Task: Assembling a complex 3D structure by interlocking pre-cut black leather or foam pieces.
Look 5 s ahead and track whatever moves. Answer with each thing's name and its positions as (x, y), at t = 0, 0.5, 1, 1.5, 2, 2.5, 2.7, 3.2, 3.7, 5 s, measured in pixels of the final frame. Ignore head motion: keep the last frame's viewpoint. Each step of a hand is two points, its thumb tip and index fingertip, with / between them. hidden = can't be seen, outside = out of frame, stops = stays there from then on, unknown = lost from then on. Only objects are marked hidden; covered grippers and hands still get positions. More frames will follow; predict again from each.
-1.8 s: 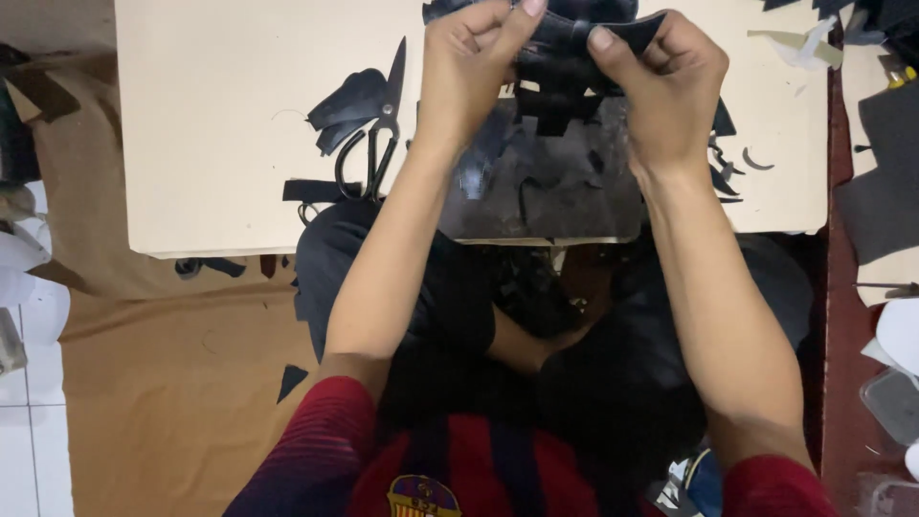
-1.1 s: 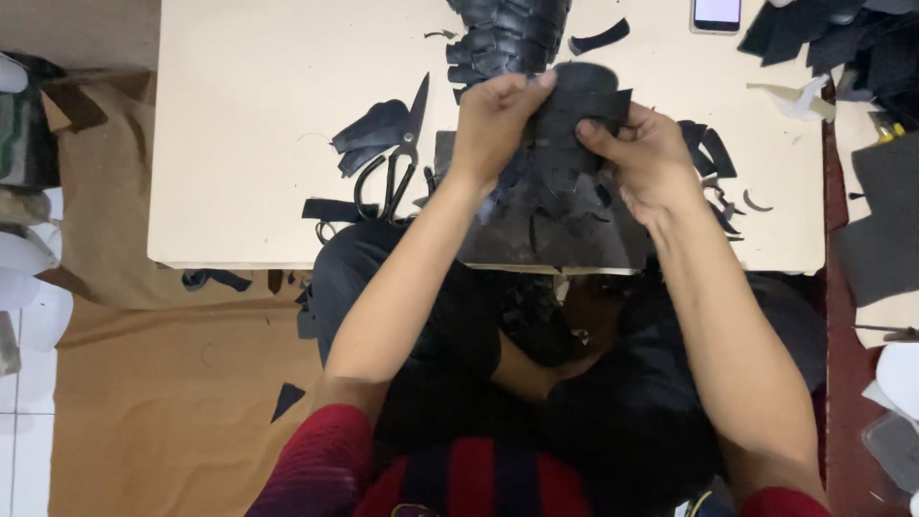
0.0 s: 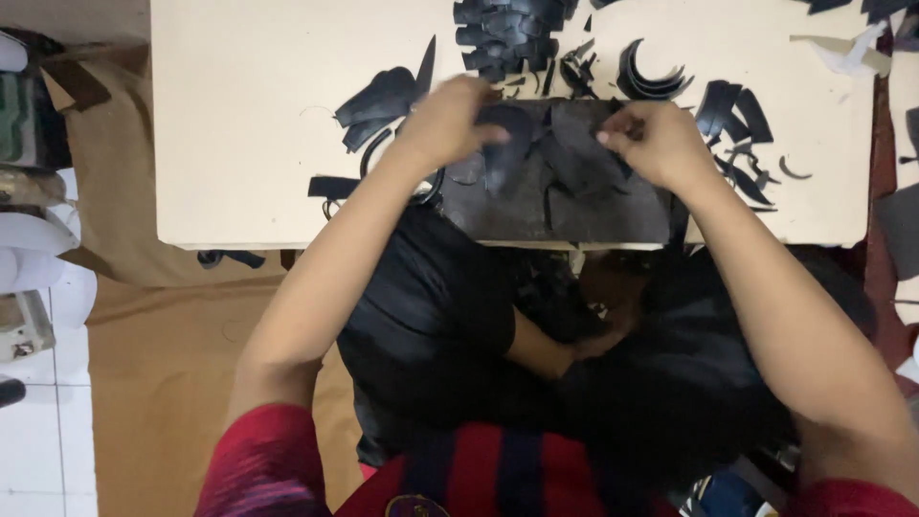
tapered black leather tongue piece: (505, 135) (518, 115) (627, 84) (650, 8) outside (569, 22) (568, 15) (584, 88) (589, 82) (583, 101)
curved black leather strip: hidden hidden hidden hidden hidden outside outside (628, 53) (645, 95) (640, 94)
left hand: (507, 137)/(495, 96) (532, 143)/(517, 73) (620, 59)/(631, 41) outside outside (561, 13)/outside (561, 7)/outside (574, 86)/(570, 64) (590, 77)/(588, 62) (576, 89)/(583, 75)
right hand: (600, 135)/(605, 132) (530, 155)/(537, 121) (655, 64)/(654, 87) outside/(727, 2) outside (589, 11)/outside outside (635, 62)/(631, 54) (609, 60)/(619, 48) (604, 75)/(601, 79)

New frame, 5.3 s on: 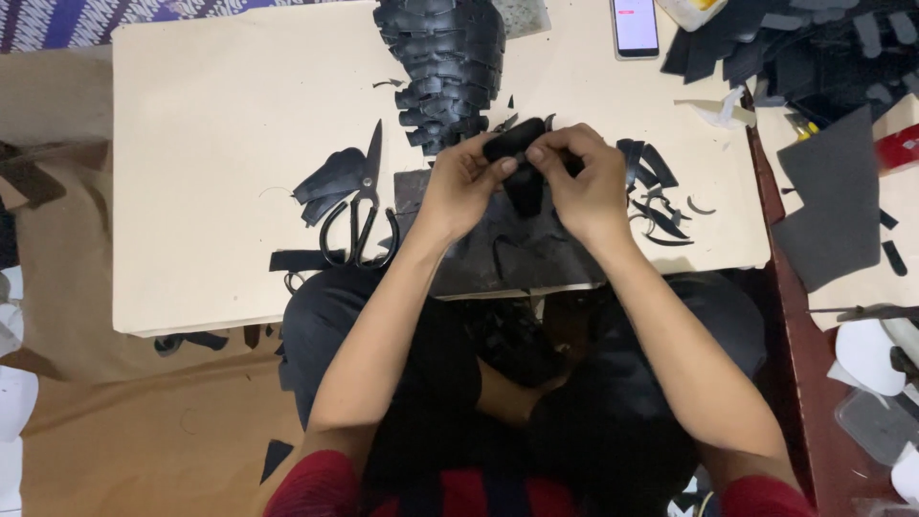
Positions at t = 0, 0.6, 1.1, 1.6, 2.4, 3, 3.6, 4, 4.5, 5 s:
tapered black leather tongue piece: (520, 164) (523, 162) (513, 168) (523, 179) (532, 159) (517, 162) (536, 151) (525, 156) (524, 157) (529, 164)
curved black leather strip: (567, 161) (556, 164) (554, 164) (566, 176) (567, 162) (546, 148) (552, 142) (532, 149) stops
left hand: (526, 157)/(529, 139) (519, 158)/(510, 152) (511, 164)/(506, 155) (520, 171)/(523, 162) (517, 155)/(527, 142) (497, 158)/(505, 150) (482, 144)/(488, 136) (508, 146)/(502, 147) (503, 150)/(495, 160) (524, 155)/(513, 159)
right hand: (531, 145)/(535, 147) (522, 156)/(532, 146) (515, 157)/(517, 152) (529, 178)/(545, 158) (543, 154)/(548, 145) (624, 128)/(552, 137) (557, 145)/(559, 144) (546, 155)/(560, 149) (545, 156)/(571, 160) (541, 162)/(558, 141)

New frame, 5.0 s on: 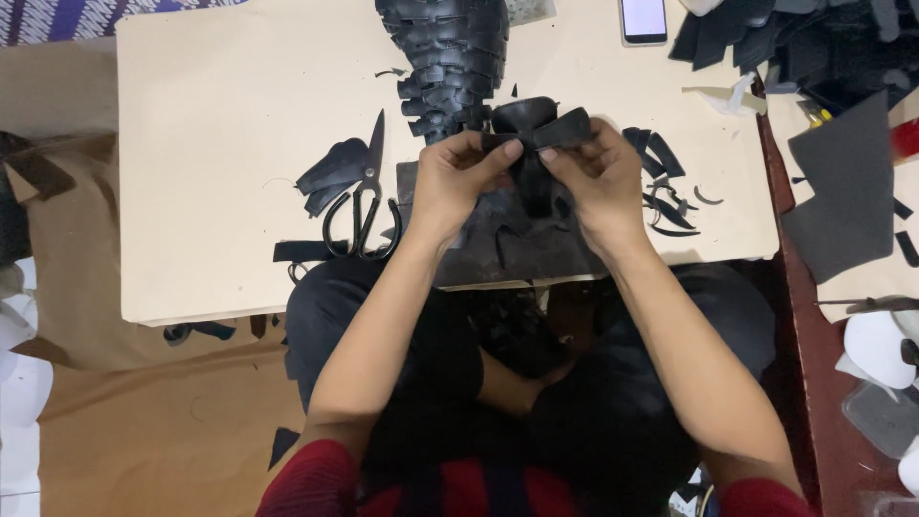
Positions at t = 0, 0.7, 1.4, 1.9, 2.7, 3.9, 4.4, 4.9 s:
tapered black leather tongue piece: (530, 154) (530, 160) (517, 158) (434, 129) (440, 98) (453, 99) (478, 110) (476, 112)
curved black leather strip: (537, 136) (527, 144) (515, 135) (422, 101) (434, 79) (443, 79) (472, 90) (467, 92)
flat black leather strip: hidden hidden hidden (602, 186) (602, 186) (602, 179) (631, 147) (602, 168)
left hand: (525, 144)/(513, 148) (510, 152)/(493, 157) (516, 147)/(506, 168) (415, 90)/(417, 107) (445, 109)/(446, 99) (445, 107)/(454, 89) (467, 121)/(458, 124) (462, 122)/(451, 127)
right hand: (542, 151)/(559, 129) (552, 149)/(556, 132) (539, 140)/(561, 141) (483, 142)/(485, 121) (567, 143)/(575, 121) (595, 190)/(609, 177) (626, 143)/(632, 138) (593, 159)/(596, 158)

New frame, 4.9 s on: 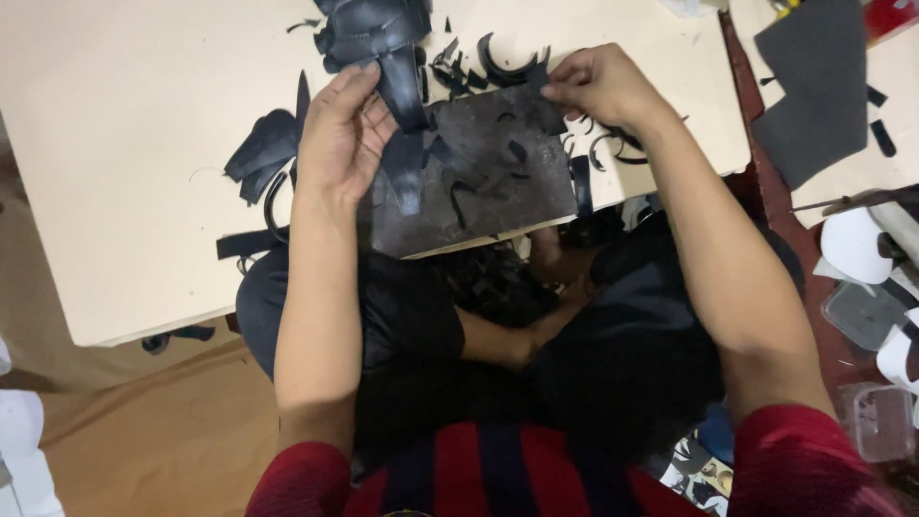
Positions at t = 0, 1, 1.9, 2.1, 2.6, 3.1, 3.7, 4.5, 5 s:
tapered black leather tongue piece: (393, 57) (413, 46) (422, 80) (446, 80) (422, 67) (441, 71) (437, 67) (454, 77) (445, 68)
curved black leather strip: (378, 34) (402, 30) (418, 68) (429, 71) (413, 49) (430, 57) (428, 56) (447, 68) (435, 61)
curved black leather strip: hidden (520, 65) (503, 68) (511, 69) (494, 100) (494, 87) (499, 89) (506, 86) (484, 83)
left hand: (380, 71)/(368, 79) (407, 72)/(404, 69) (459, 97)/(436, 92) (453, 96)/(439, 88) (426, 76)/(419, 61) (444, 91)/(434, 78) (447, 83)/(435, 73) (455, 89)/(448, 77) (448, 82)/(438, 77)
right hand: (541, 91)/(545, 90) (511, 74)/(513, 59) (434, 87)/(443, 73) (444, 93)/(455, 87) (475, 82)/(439, 81) (474, 74)/(467, 54) (470, 81)/(474, 70) (473, 76)/(479, 73) (464, 65)/(466, 63)

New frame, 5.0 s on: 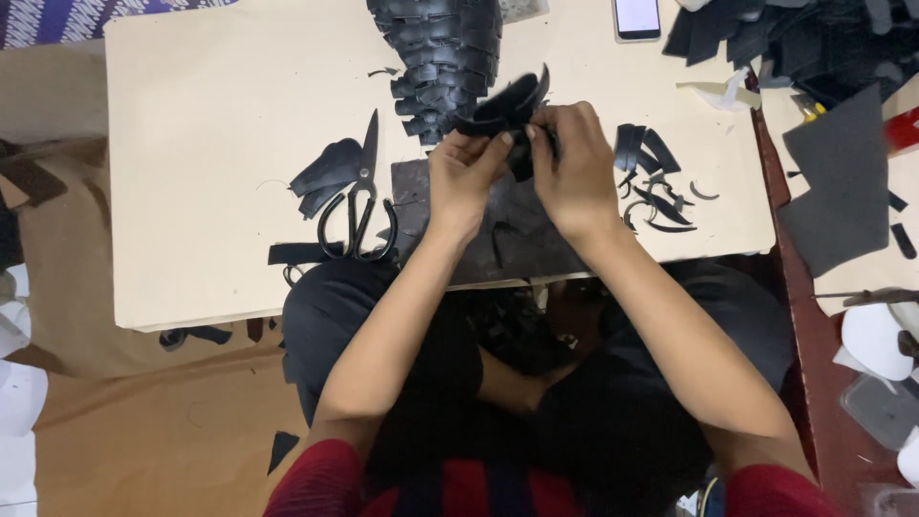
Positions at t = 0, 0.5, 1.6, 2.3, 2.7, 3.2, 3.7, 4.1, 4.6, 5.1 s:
tapered black leather tongue piece: (514, 124) (517, 127) (520, 135) (530, 134) (514, 114) (521, 118) (515, 118) (507, 114) (508, 119) (517, 128)
curved black leather strip: (504, 116) (511, 120) (521, 122) (534, 116) (512, 90) (523, 97) (521, 101) (500, 100) (501, 101) (510, 114)
curved black leather strip: (550, 141) (565, 141) (559, 154) (564, 143) (542, 122) (546, 120) (532, 129) (519, 122) (522, 133) (524, 137)
left hand: (512, 136)/(504, 130) (517, 140)/(511, 135) (512, 146)/(512, 135) (525, 154)/(522, 139) (495, 137)/(500, 126) (493, 128)/(501, 123) (498, 129)/(494, 142) (500, 126)/(495, 129) (507, 134)/(497, 131) (510, 149)/(499, 147)
right hand: (535, 124)/(537, 122) (532, 123)/(536, 128) (523, 150)/(528, 138) (531, 145)/(542, 135) (655, 87)/(563, 112) (537, 141)/(541, 132) (533, 141)/(538, 128) (531, 133)/(531, 121) (540, 148)/(541, 138) (532, 128)/(542, 137)

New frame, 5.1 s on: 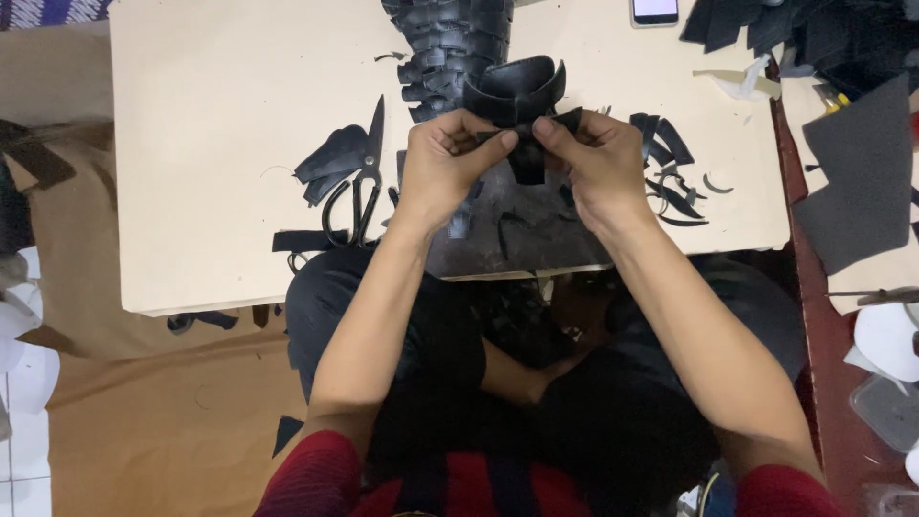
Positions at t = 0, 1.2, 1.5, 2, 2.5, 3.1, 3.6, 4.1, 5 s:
tapered black leather tongue piece: (521, 118) (518, 118) (547, 123) (487, 94) (503, 110) (485, 89) (471, 88) (489, 81) (488, 78)
curved black leather strip: (514, 103) (515, 97) (546, 106) (475, 78) (499, 88) (477, 77) (457, 78) (489, 64) (480, 65)
curved black leather strip: (528, 128) (531, 125) (542, 131) (492, 106) (504, 117) (493, 101) (469, 94) (493, 90) (491, 99)
short black leather strip: (675, 141) (675, 141) (675, 141) (675, 141) (672, 145) (538, 130) (523, 119) (522, 109) (540, 119)
left hand: (514, 140)/(502, 137) (510, 132)/(485, 147) (532, 139)/(485, 58) (490, 112)/(481, 101) (504, 136)/(513, 108) (506, 134)/(499, 128) (484, 107)/(467, 120) (489, 106)/(486, 92) (503, 126)/(503, 104)
right hand: (537, 118)/(547, 128) (540, 141)/(533, 121) (550, 132)/(547, 112) (668, 93)/(683, 105) (659, 138)/(679, 143) (502, 134)/(519, 115) (500, 106)/(506, 98) (505, 113)/(532, 123) (524, 112)/(524, 96)

